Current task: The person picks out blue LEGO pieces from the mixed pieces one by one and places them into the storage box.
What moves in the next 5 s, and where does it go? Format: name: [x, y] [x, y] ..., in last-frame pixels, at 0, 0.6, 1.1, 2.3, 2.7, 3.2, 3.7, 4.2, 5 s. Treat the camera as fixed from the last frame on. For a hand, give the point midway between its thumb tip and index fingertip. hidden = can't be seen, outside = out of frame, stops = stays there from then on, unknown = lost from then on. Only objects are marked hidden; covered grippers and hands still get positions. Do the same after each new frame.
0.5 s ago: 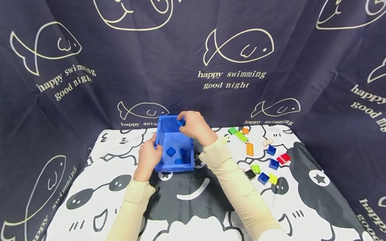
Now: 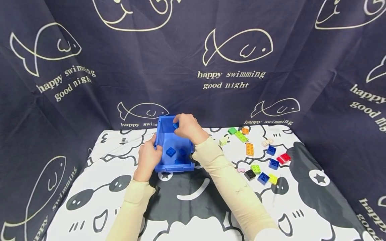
small blue LEGO brick: [176, 125] [175, 127] [173, 143] stops
right hand: [178, 127] [178, 129] [177, 131] [179, 123] [187, 120] [203, 122] [219, 128] [241, 133] [269, 136]

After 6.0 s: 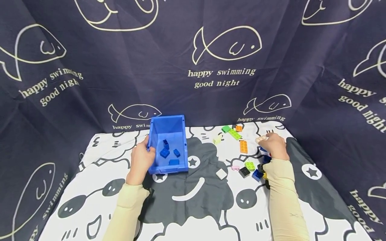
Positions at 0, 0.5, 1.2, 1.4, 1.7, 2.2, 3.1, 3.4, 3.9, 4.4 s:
square blue LEGO brick: [263, 149] hidden hidden hidden hidden hidden [265, 136] [265, 134] [263, 133] [256, 129]
right hand: [268, 140] [267, 148] [268, 149] [268, 149] [267, 149] [266, 147] [266, 140] [267, 136] [267, 134] [260, 128]

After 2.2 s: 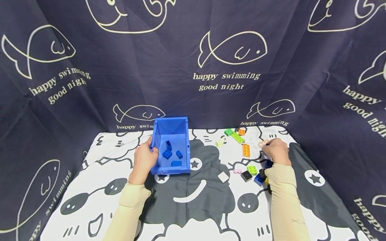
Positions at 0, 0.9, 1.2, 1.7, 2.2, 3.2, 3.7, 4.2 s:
square blue LEGO brick: hidden [268, 140] [268, 138] [267, 136] [260, 132] [216, 125] [197, 124] [182, 126]
right hand: [269, 151] [269, 144] [270, 140] [270, 138] [263, 132] [218, 124] [199, 122] [184, 125]

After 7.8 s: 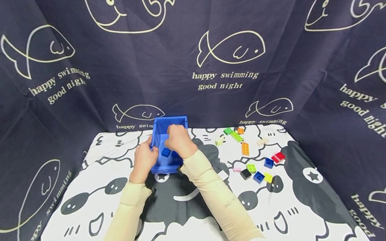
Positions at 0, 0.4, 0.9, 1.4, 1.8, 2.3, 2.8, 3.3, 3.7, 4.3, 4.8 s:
right hand: [172, 138] [174, 132] [185, 132] [195, 135] [209, 139] [228, 142] [246, 141] [270, 142] [278, 145] [274, 154] [271, 162]

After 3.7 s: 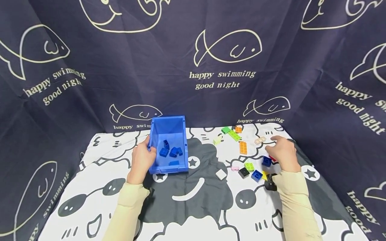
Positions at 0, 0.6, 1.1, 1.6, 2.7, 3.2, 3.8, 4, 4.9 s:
square blue LEGO brick: [267, 161] [267, 161] [264, 164] [264, 165] hidden [264, 147] [260, 139] [256, 136] [236, 128]
right hand: [275, 144] [271, 153] [268, 160] [268, 164] [270, 156] [268, 151] [263, 141] [259, 137] [238, 128]

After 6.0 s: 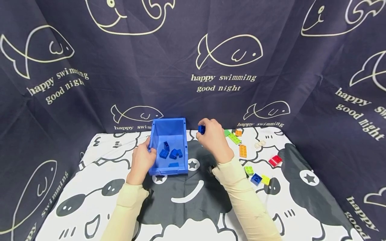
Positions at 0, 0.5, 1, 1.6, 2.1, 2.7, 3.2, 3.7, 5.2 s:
square blue LEGO brick: [201, 129] [186, 128] [174, 128] [164, 131] [161, 137] hidden hidden hidden [168, 153]
right hand: [202, 129] [186, 128] [174, 128] [166, 131] [165, 139] [164, 145] [164, 146] [163, 145] [194, 136]

